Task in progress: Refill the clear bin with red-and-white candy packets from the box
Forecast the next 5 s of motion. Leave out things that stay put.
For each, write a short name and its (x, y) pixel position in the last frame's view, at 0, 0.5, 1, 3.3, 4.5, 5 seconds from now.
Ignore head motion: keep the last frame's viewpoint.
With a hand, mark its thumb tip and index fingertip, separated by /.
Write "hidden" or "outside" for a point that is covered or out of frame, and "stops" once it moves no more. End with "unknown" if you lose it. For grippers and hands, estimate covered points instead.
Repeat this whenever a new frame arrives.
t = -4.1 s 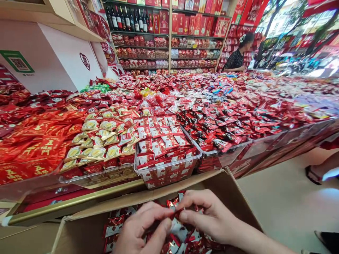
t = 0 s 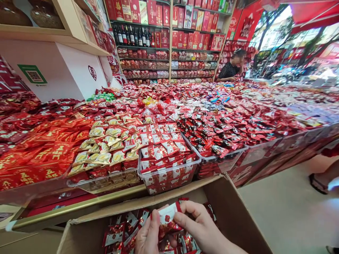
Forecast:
red-and-white candy packet: (168, 218) (156, 137) (154, 149) hidden hidden hidden
right hand: (175, 215)/(177, 225) (161, 132)/(164, 137) (150, 147)/(150, 147) (176, 184)/(180, 184) (179, 208)/(173, 213) (183, 235)/(179, 232)

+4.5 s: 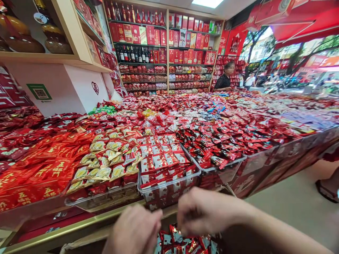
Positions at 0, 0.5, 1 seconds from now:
right hand: (183, 226)/(176, 232) outside (173, 226)/(179, 240)

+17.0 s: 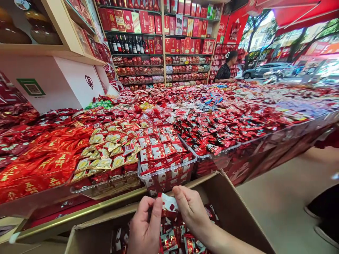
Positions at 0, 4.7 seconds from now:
right hand: (173, 188)/(180, 205) (167, 197)/(176, 213)

